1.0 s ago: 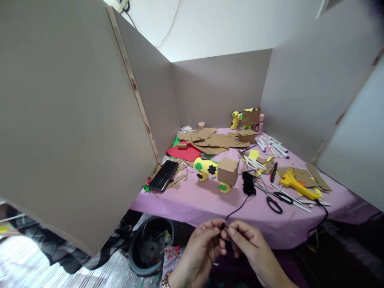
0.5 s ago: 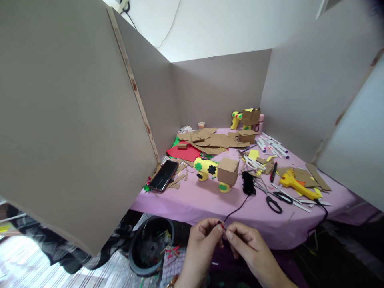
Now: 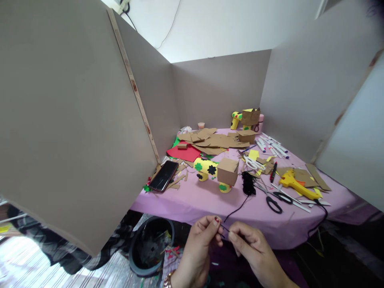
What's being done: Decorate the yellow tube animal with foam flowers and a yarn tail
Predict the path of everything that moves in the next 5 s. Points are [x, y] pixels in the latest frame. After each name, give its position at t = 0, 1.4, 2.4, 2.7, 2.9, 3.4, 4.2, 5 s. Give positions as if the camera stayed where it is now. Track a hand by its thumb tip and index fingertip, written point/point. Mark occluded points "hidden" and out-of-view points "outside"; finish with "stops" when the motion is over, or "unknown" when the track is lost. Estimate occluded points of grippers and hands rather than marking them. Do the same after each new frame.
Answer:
black yarn tassel: [223, 230] [225, 229] [225, 223] [225, 224] [223, 223] [221, 224] [224, 230] [230, 246]
left hand: [222, 220]/[220, 226] [223, 218]/[228, 221] [228, 224]/[226, 220] [227, 225]/[226, 224] [227, 223]/[225, 229] [223, 222]/[221, 225] [223, 230]/[227, 233] [234, 248]/[225, 247]
right hand: [230, 232]/[236, 251] [228, 219]/[228, 230] [227, 223]/[229, 235] [225, 224]/[227, 235] [226, 224]/[227, 238] [228, 227]/[229, 239] [226, 234]/[226, 240] [224, 234]/[232, 244]

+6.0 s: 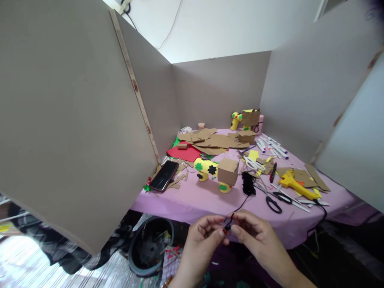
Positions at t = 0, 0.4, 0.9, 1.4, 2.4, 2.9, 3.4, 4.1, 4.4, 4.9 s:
black yarn tassel: [227, 227] [227, 229] [222, 227] [223, 230] [221, 231] [219, 232] [221, 229] [223, 229] [223, 227] [227, 236]
left hand: [228, 230]/[225, 222] [225, 234]/[226, 224] [219, 228]/[220, 218] [220, 229]/[223, 226] [226, 232]/[224, 224] [231, 235]/[227, 225] [226, 229]/[226, 228] [227, 238]/[227, 233] [209, 225]/[213, 213] [224, 238]/[226, 256]
right hand: [231, 225]/[228, 221] [230, 223]/[228, 222] [228, 241]/[229, 246] [225, 250]/[223, 255] [227, 227]/[225, 232] [228, 224]/[230, 235] [232, 218]/[228, 229] [230, 218]/[237, 234] [229, 220]/[239, 236] [225, 229]/[233, 242]

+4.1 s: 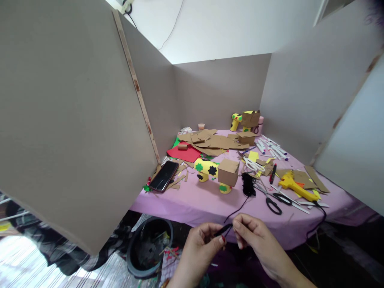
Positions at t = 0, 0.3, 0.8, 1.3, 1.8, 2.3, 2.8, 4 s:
black yarn tassel: [224, 230] [224, 228] [228, 237] [228, 240] [229, 232] [230, 215] [230, 226] [215, 216]
left hand: [227, 239]/[227, 234] [209, 226]/[213, 214] [225, 239]/[226, 257] [232, 238]/[235, 256] [229, 242]/[234, 255] [228, 224]/[233, 237] [229, 220]/[226, 212] [221, 218]/[222, 208]
right hand: [231, 219]/[237, 235] [230, 220]/[239, 237] [226, 230]/[234, 243] [227, 231]/[229, 245] [231, 216]/[236, 228] [234, 199]/[240, 212] [232, 207]/[234, 221] [218, 206]/[221, 218]

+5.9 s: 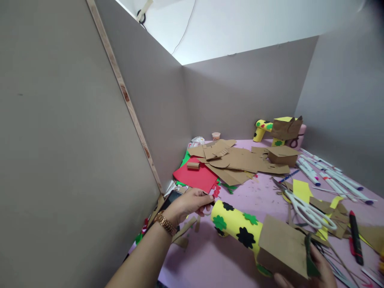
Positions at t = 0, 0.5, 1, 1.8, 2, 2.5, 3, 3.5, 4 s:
black yarn tassel: [213, 200] [213, 201] [210, 203] outside outside outside outside outside outside
yellow tube animal with foam flowers and cardboard head: hidden hidden [256, 234] [266, 242] [271, 247] [274, 250] [274, 257] stops
left hand: [216, 197]/[214, 209] [218, 204]/[212, 209] [216, 211]/[207, 212] [243, 264]/[243, 278] [255, 276]/outside outside outside outside outside

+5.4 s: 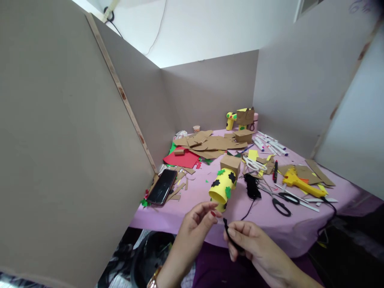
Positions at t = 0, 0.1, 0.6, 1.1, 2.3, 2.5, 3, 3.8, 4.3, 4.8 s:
black yarn tassel: [232, 238] [231, 240] [229, 237] [232, 239] [229, 238] [227, 229] [226, 240] [227, 227] stops
left hand: [219, 214]/[221, 209] [225, 222]/[225, 215] [220, 219]/[221, 221] [224, 220]/[221, 227] [227, 228]/[225, 233] [226, 229]/[228, 234] [220, 215]/[229, 227] [226, 223]/[225, 232] [228, 228]/[226, 233] [226, 225]/[227, 234]
right hand: [226, 227]/[225, 244] [226, 230]/[226, 247] [226, 231]/[228, 248] [227, 230]/[228, 246] [229, 225]/[228, 237] [226, 228]/[225, 229] [224, 221]/[227, 233] [227, 219]/[225, 225] [225, 218]/[229, 230] [225, 220]/[229, 232]

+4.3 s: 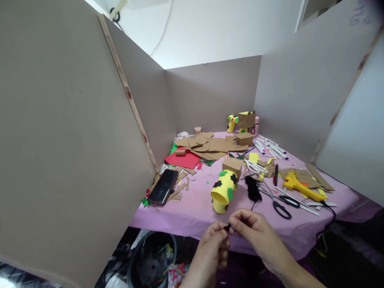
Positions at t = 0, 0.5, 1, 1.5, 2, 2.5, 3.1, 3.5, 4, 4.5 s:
black yarn tassel: [228, 229] [229, 229] [233, 238] [233, 231] [230, 234] [231, 240] [236, 232] [229, 233] [227, 229] [223, 224]
left hand: [231, 228]/[228, 233] [229, 225]/[229, 235] [233, 232]/[231, 241] [231, 232]/[229, 243] [223, 225]/[219, 227] [220, 224]/[217, 233] [217, 223]/[218, 228] [221, 221]/[224, 214] [228, 229]/[234, 244] [225, 223]/[224, 205]
right hand: [228, 218]/[232, 230] [227, 220]/[231, 232] [231, 215]/[232, 227] [231, 212]/[234, 224] [230, 220]/[231, 232] [232, 230]/[230, 240] [231, 217]/[232, 226] [227, 218]/[226, 230] [228, 216]/[231, 230] [224, 210]/[226, 222]

